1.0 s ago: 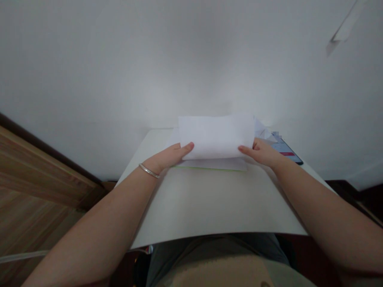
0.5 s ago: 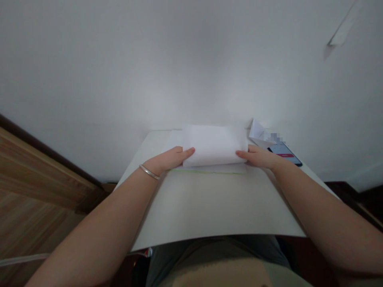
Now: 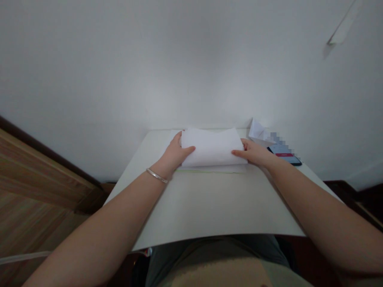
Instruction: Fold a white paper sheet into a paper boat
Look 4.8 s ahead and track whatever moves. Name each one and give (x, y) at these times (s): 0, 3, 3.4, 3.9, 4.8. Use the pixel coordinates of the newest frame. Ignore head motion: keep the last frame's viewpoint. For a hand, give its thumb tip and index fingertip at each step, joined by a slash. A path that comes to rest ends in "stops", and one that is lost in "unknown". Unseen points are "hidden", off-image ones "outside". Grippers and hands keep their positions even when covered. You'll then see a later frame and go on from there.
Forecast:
white paper sheet: (212, 148) (220, 155) (218, 156) (219, 155) (213, 159)
right hand: (232, 153)/(231, 148) (242, 135)/(246, 131) (238, 137)/(239, 132) (241, 136)/(240, 134) (199, 139)/(199, 129)

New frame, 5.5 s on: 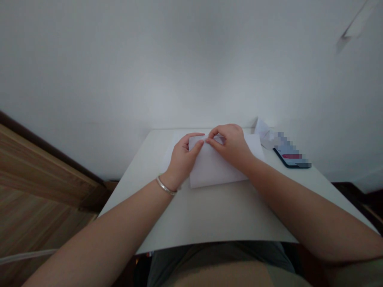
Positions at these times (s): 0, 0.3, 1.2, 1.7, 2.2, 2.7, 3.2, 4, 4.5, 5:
white paper sheet: (220, 166) (220, 165) (221, 166) (222, 166) (223, 161) (220, 158) (219, 158) (219, 160) (215, 158) (215, 159)
left hand: (204, 141)/(203, 135) (203, 140)/(204, 136) (201, 142)/(203, 137) (202, 141)/(204, 137) (197, 140)/(200, 136) (195, 139)/(197, 135) (194, 139)/(196, 136) (193, 142)/(197, 138) (186, 146)/(194, 146) (188, 149)/(197, 149)
right hand: (206, 139)/(209, 139) (206, 138)/(209, 140) (207, 139)/(210, 140) (208, 140)/(210, 139) (238, 140)/(239, 139) (244, 134)/(251, 138) (244, 136)/(250, 133) (243, 139)/(241, 139) (237, 142)/(231, 143) (237, 143)/(229, 146)

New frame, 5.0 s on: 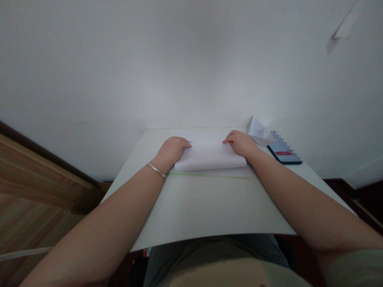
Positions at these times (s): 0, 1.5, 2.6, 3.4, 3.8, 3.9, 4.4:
left hand: (183, 146)/(191, 147) (201, 164)/(204, 153) (208, 175)/(204, 153) (199, 176)/(202, 151) (191, 179)/(198, 153) (189, 179)/(198, 153) (183, 178)/(196, 156)
right hand: (230, 141)/(223, 143) (213, 163)/(216, 149) (208, 174)/(211, 153) (220, 175)/(214, 155) (229, 175)/(224, 157) (232, 175)/(225, 157) (243, 173)/(227, 157)

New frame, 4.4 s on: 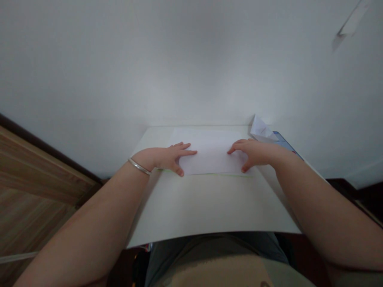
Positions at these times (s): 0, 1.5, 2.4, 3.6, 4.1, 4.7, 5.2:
white paper sheet: (211, 158) (208, 154) (210, 158) (207, 154) (210, 152) (210, 146) (211, 143)
left hand: (182, 175)/(196, 152) (203, 160)/(204, 148) (190, 177)/(200, 152) (201, 167)/(200, 146) (205, 171)/(208, 155) (206, 155)/(204, 156) (205, 153)/(202, 155)
right hand: (244, 170)/(228, 154) (203, 170)/(211, 154) (241, 171)/(229, 155) (222, 167)/(212, 156) (223, 165)/(212, 158) (215, 153)/(218, 157) (216, 152)/(216, 154)

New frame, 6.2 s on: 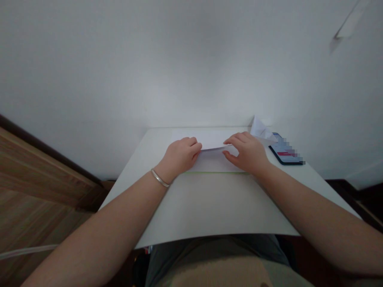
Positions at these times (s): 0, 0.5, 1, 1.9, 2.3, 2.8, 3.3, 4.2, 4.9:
left hand: (198, 151)/(196, 153) (208, 156)/(205, 157) (202, 156)/(202, 157) (184, 154)/(184, 154) (204, 157)/(206, 155) (196, 151)/(194, 152) (200, 155)/(202, 153) stops
right hand: (227, 149)/(226, 146) (214, 155)/(215, 156) (216, 155)/(217, 158) (228, 155)/(227, 157) (222, 154)/(222, 156) (226, 156)/(225, 158) (218, 161)/(217, 161) (226, 162)/(219, 159) (225, 160)/(221, 154)

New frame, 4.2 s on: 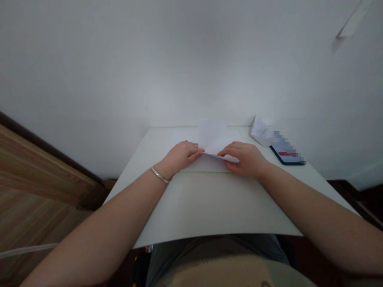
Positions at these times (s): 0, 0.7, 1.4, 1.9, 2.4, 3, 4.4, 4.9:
white paper sheet: (213, 141) (214, 143) (220, 146) (214, 148) (213, 150) (211, 150) (214, 152) (214, 153)
left hand: (202, 153)/(205, 155) (201, 154)/(205, 154) (202, 158)/(203, 156) (201, 152)/(191, 159) (198, 151)/(193, 142) (198, 152)/(195, 142) (199, 142)/(198, 133) (198, 142)/(197, 134)

